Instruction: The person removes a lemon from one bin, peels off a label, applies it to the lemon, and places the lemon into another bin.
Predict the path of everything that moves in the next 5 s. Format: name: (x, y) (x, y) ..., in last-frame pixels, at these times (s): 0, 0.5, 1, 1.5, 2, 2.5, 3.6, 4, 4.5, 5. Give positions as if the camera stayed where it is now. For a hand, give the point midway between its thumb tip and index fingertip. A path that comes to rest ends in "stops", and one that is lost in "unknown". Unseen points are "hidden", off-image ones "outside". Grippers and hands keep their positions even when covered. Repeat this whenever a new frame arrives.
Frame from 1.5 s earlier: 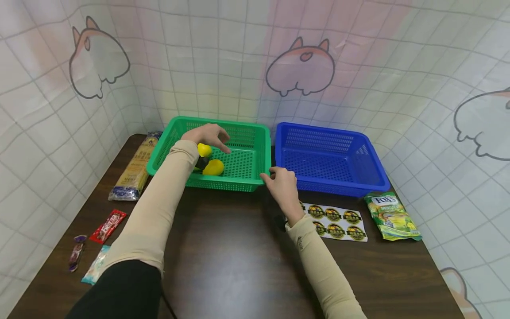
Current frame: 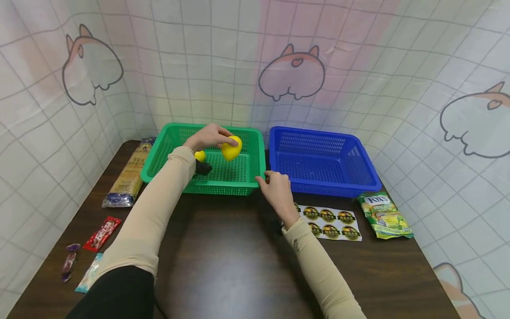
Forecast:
yellow lemon: (231, 147) (247, 152) (258, 201) (260, 222) (258, 220) (259, 218) (258, 217) (260, 210) (263, 214) (263, 215)
round black and gold sticker: hidden (291, 209) (291, 209) (291, 209) (291, 205) (267, 211) (262, 217) (262, 213) (265, 215) (264, 216)
left hand: (236, 143) (246, 143) (259, 191) (262, 212) (259, 210) (258, 205) (259, 206) stops
right hand: (258, 175) (276, 188) (287, 203) (290, 207) (291, 201) (269, 203) (263, 207) (262, 203) (266, 206) (267, 206)

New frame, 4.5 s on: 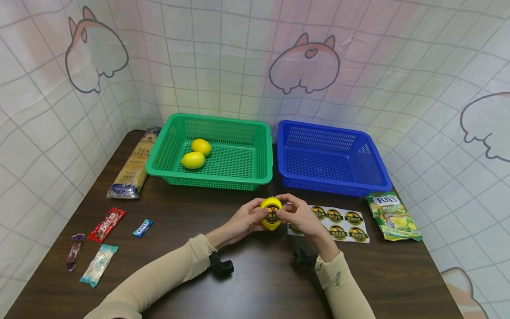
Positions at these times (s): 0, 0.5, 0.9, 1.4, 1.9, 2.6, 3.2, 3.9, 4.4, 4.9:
yellow lemon: (271, 214) (271, 214) (273, 215) (274, 217) (292, 183) (312, 125) (301, 141) (295, 157) (316, 162) (316, 162)
round black and gold sticker: (272, 214) (271, 215) (276, 217) (278, 218) (297, 182) (316, 121) (304, 136) (294, 153) (321, 161) (321, 161)
left hand: (270, 203) (270, 202) (272, 205) (272, 208) (270, 198) (285, 180) (282, 171) stops
right hand: (273, 204) (274, 204) (273, 208) (272, 209) (291, 175) (311, 118) (298, 136) (289, 156) (295, 143) (290, 137)

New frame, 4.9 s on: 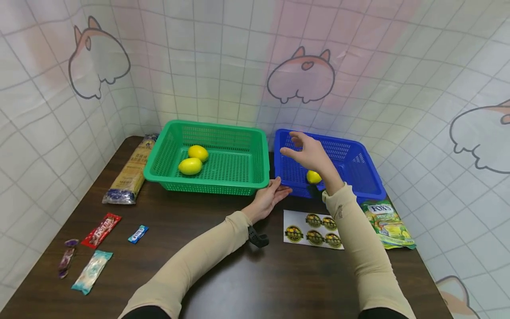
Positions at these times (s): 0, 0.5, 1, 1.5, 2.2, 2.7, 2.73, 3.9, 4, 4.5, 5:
yellow lemon: (190, 167) (190, 167) (190, 167) (190, 167) (190, 167) (190, 167) (190, 167) (200, 152) (207, 147) (228, 146) (243, 185)
left hand: (280, 178) (278, 192) (270, 206) (263, 197) (235, 140) (207, 150) (206, 152) (211, 148) (215, 142) (235, 139) (246, 175)
right hand: (284, 143) (280, 184) (274, 201) (265, 184) (263, 176) (263, 176) (263, 176) (264, 176) (264, 176) (273, 182) (290, 208)

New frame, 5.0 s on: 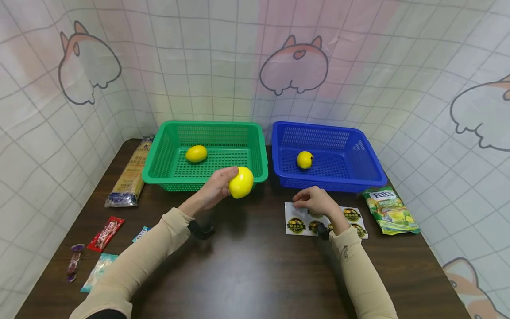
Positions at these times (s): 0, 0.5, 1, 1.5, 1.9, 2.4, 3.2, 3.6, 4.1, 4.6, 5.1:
yellow lemon: (241, 182) (254, 205) (263, 216) (269, 220) (272, 219) (271, 215) stops
round black and gold sticker: (296, 226) (296, 226) (294, 225) (289, 211) (275, 214) (274, 211) (272, 212) stops
left hand: (243, 171) (257, 195) (264, 205) (271, 207) (271, 206) (270, 201) stops
right hand: (291, 201) (291, 219) (290, 218) (286, 205) (273, 206) (271, 203) (273, 200) (272, 199) (272, 201) (271, 205) (272, 205)

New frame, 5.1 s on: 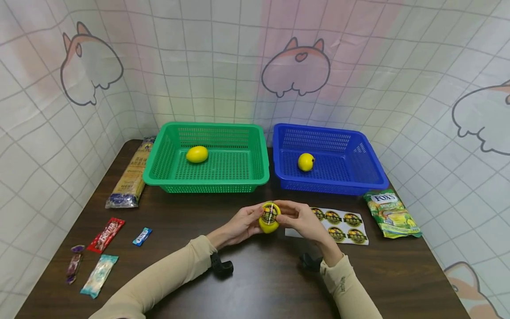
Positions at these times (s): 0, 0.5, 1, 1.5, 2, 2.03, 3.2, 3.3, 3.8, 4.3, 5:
yellow lemon: (269, 218) (271, 220) (278, 216) (300, 178) (317, 149) (317, 148) (292, 155) (292, 155) (288, 161) (293, 158) (293, 158)
round black and gold sticker: (269, 214) (273, 216) (280, 213) (303, 174) (320, 144) (320, 143) (291, 151) (291, 151) (287, 156) (295, 153) (295, 153)
left hand: (269, 202) (269, 207) (268, 204) (268, 193) (277, 184) (277, 184) (283, 175) (284, 175) (284, 176) (284, 176) (284, 181)
right hand: (272, 207) (268, 209) (276, 205) (297, 169) (312, 140) (312, 140) (287, 150) (286, 151) (282, 157) (289, 140) (290, 167)

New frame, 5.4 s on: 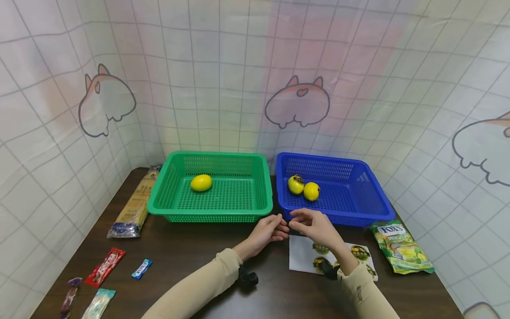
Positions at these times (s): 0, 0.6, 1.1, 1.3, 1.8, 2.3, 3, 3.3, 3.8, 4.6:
yellow lemon: (201, 183) (201, 183) (201, 183) (201, 183) (201, 183) (201, 183) (202, 185) (202, 183) (212, 158) (233, 195)
left hand: (283, 217) (275, 227) (240, 176) (228, 160) (216, 153) (208, 171) (206, 179) (206, 179) (213, 154) (235, 187)
right hand: (288, 217) (281, 217) (269, 203) (267, 202) (267, 202) (267, 202) (267, 202) (267, 202) (269, 204) (312, 235)

